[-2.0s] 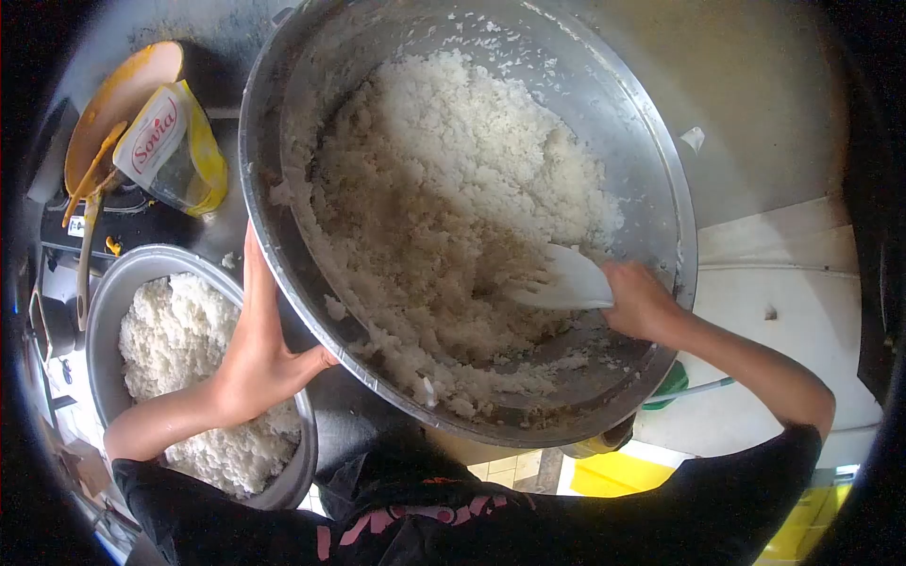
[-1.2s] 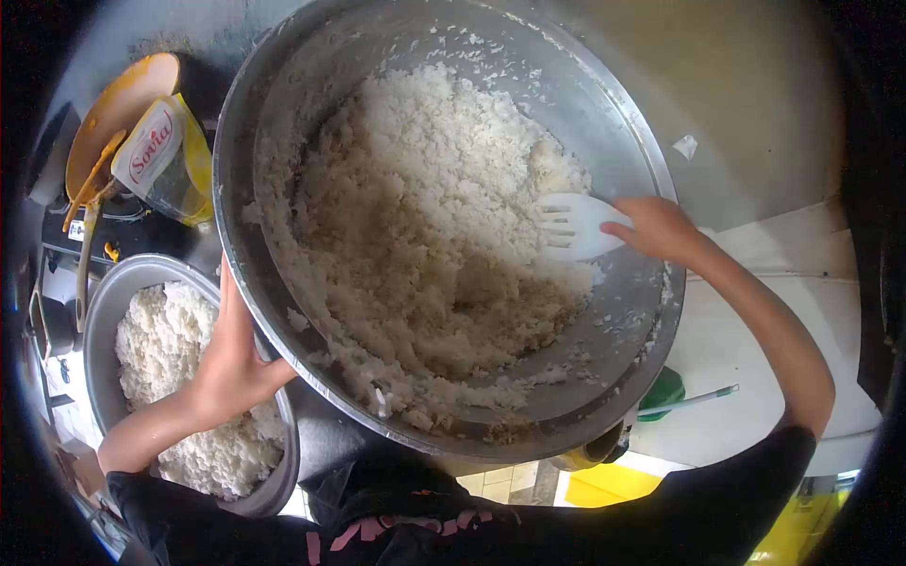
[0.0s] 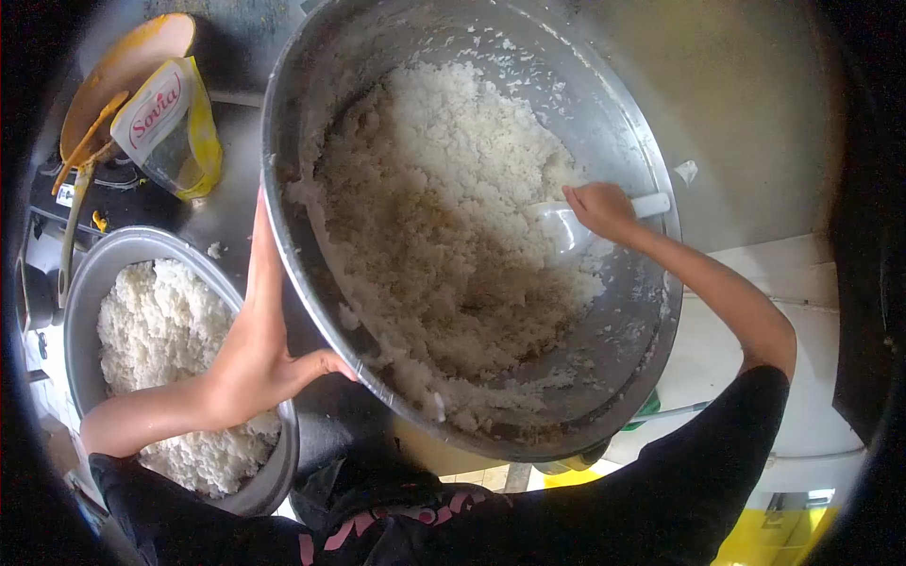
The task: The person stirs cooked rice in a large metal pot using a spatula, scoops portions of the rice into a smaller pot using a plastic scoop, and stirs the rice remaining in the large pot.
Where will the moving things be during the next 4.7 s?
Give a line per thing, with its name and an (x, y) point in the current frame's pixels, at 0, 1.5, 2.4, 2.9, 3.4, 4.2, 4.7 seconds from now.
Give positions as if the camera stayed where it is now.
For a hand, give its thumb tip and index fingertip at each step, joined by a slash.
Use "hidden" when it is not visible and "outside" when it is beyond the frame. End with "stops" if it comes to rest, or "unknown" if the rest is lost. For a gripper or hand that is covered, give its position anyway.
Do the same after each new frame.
white plastic slotted rice spatula: (578, 224) (580, 273) (584, 252) (576, 246) (573, 264) (636, 187) (594, 156)
left hand: (354, 371)/(274, 201) (358, 377)/(259, 192) (288, 349)/(272, 267) (294, 359)/(293, 307) (288, 334)/(287, 280) (286, 351)/(282, 300) (299, 376)/(305, 347)
right hand: (566, 192)/(584, 211) (578, 290)/(608, 307) (590, 257)/(613, 275) (567, 236)/(571, 253) (568, 270)/(561, 259) (650, 193)/(650, 191) (601, 152)/(611, 163)

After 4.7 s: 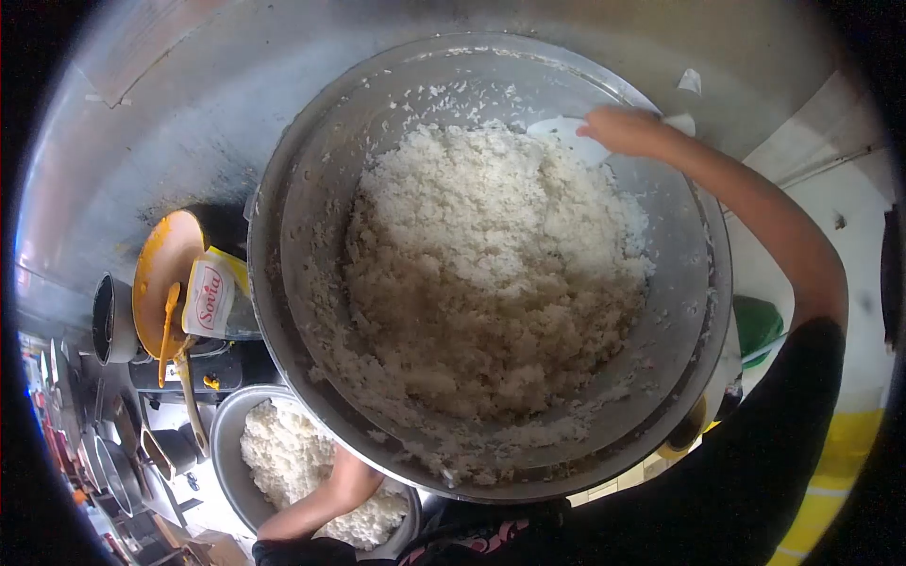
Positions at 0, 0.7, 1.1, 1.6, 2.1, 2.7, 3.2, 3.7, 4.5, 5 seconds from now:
white plastic slotted rice spatula: (580, 139) (552, 134) (473, 113) (458, 135) (528, 209) (573, 200) (568, 181) (527, 209) (560, 169) (538, 166)
left hand: (392, 453)/(391, 432) (379, 423)/(296, 357) (383, 429)/(338, 358) (384, 436)/(349, 364) (384, 427)/(334, 353) (391, 441)/(348, 365) (391, 433)/(348, 360) (392, 423)/(325, 349) (397, 433)/(339, 355) (399, 430)/(320, 349)
right hand: (582, 132)/(602, 134) (567, 135)/(580, 122) (466, 107)/(479, 92) (463, 138)/(472, 123) (545, 203)/(566, 187) (556, 179)/(568, 198) (557, 162)/(579, 182) (554, 218)/(567, 201) (546, 154)/(557, 167) (516, 142)/(527, 149)

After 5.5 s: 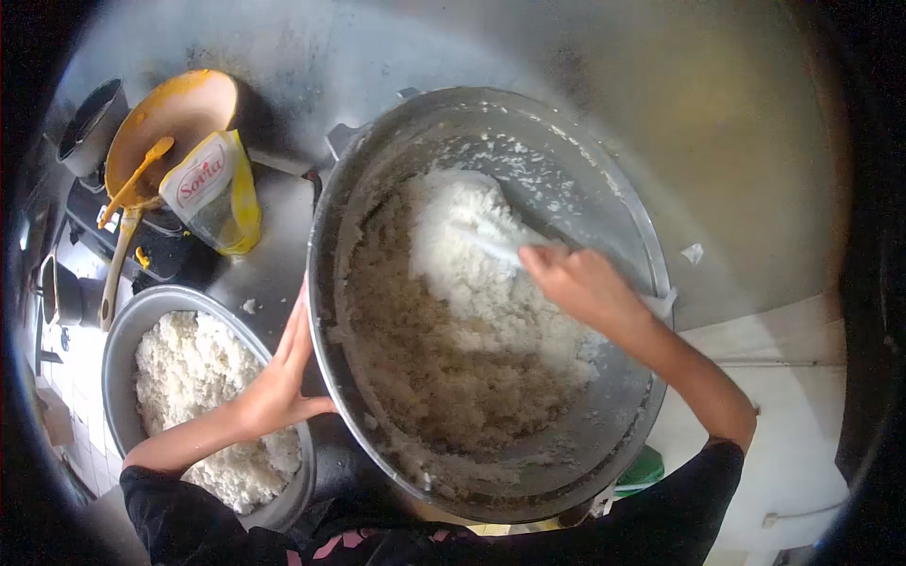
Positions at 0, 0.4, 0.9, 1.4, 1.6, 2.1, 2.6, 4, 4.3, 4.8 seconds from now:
white plastic slotted rice spatula: (512, 252) (556, 225) (511, 211) (428, 338) (534, 267) (500, 209) (488, 201) (443, 206) (457, 216) (522, 314)
right hand: (540, 262)/(540, 251) (568, 225)/(570, 221) (513, 195)/(521, 211) (479, 334)/(499, 317) (561, 263)/(577, 256) (508, 193)/(518, 202) (505, 188)/(514, 199) (452, 201)/(474, 219) (478, 221)/(503, 236) (527, 333)/(553, 325)

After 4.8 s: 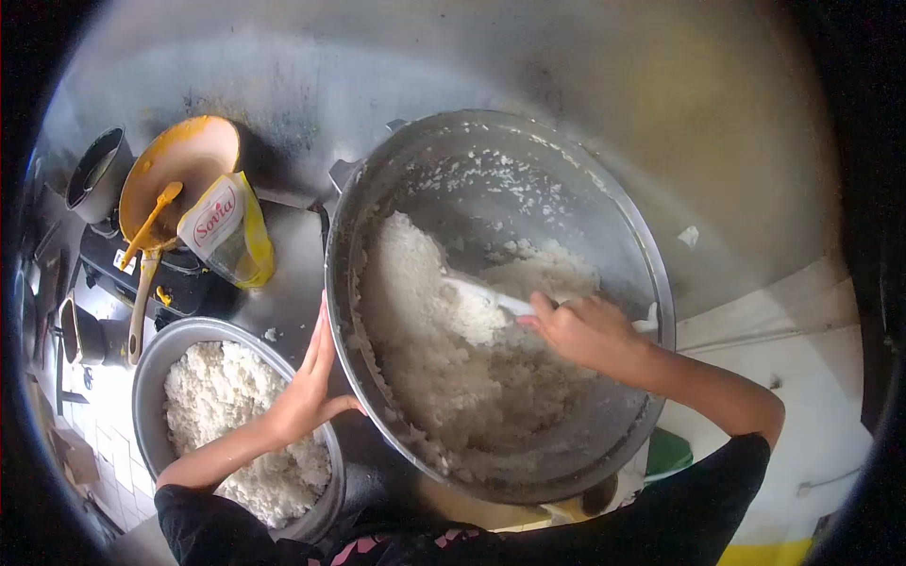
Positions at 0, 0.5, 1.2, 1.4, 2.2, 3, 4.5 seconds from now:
white plastic slotted rice spatula: (510, 304) (652, 348) (704, 403) (666, 452) (602, 496) stops
blue plastic rice scoop: (406, 439) (406, 439) (406, 439) (406, 439) (410, 433) (469, 209) (470, 322)
right hand: (526, 326)/(550, 318) (682, 414)/(690, 403) (698, 454)/(695, 449) (640, 486)/(648, 477) (426, 462)/(433, 450) (496, 220)/(502, 214) (467, 343)/(492, 352)

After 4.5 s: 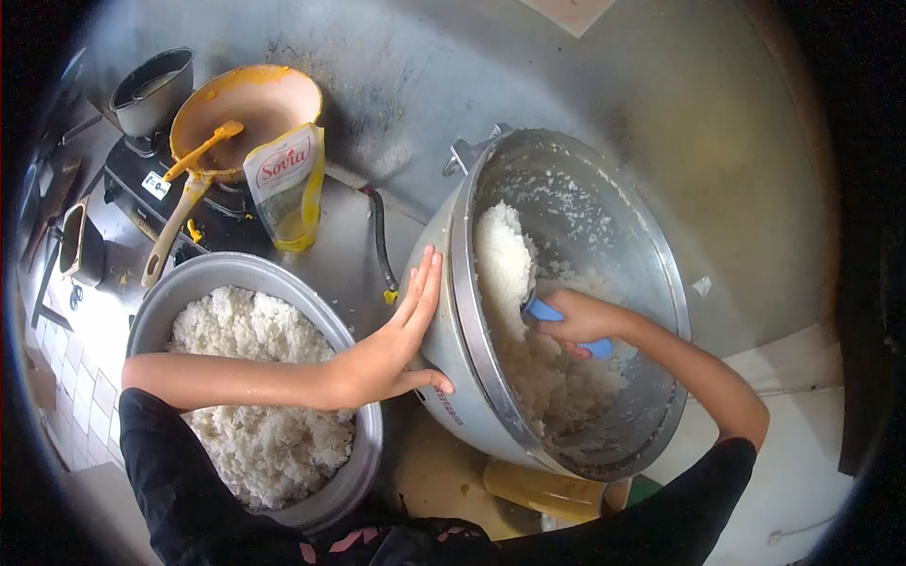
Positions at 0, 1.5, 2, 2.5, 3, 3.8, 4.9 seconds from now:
blue plastic rice scoop: (545, 311) (564, 375) (568, 304) (583, 362) (562, 372) (561, 362) (661, 389)
left hand: (452, 389)/(441, 260) (160, 491)/(132, 461) (492, 483)/(456, 431) (479, 457)/(452, 394) (479, 460)/(451, 396) (500, 459)/(469, 394) (158, 475)/(137, 450)
right hand: (540, 330)/(560, 341) (622, 448)/(642, 406) (600, 317)/(598, 304) (605, 376)/(605, 367) (581, 387)/(580, 380) (577, 387)/(591, 387) (678, 409)/(672, 422)

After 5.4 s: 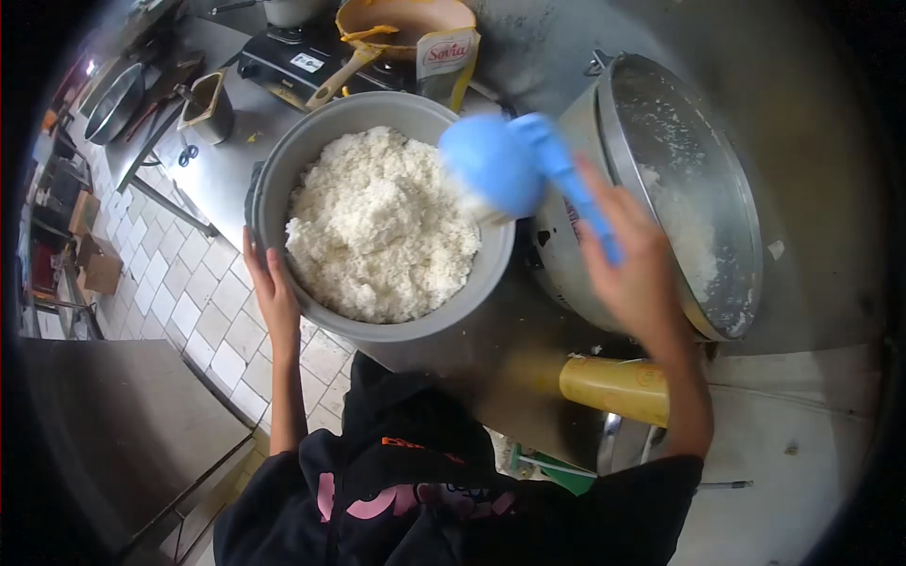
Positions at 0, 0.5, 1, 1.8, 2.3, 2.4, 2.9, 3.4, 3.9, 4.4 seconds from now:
blue plastic rice scoop: (521, 170) (381, 188) (416, 205) (644, 178) (640, 194) (647, 204) (653, 233) (678, 247) (756, 205) (437, 184)
left hand: (270, 250)/(249, 226) (272, 251)/(245, 224) (269, 253)/(233, 227) (605, 282)/(594, 198) (579, 295)/(574, 214) (580, 295)/(574, 214) (592, 285)/(586, 204) (578, 263)/(576, 199) (247, 255)/(222, 232) (247, 255)/(251, 231)
right hand: (593, 232)/(590, 158) (436, 213)/(431, 168) (476, 230)/(471, 205) (667, 199)/(670, 192) (656, 216)/(654, 222) (667, 227)/(665, 231) (672, 245)/(674, 260) (684, 250)/(684, 271) (722, 168)/(716, 186) (518, 176)/(502, 145)

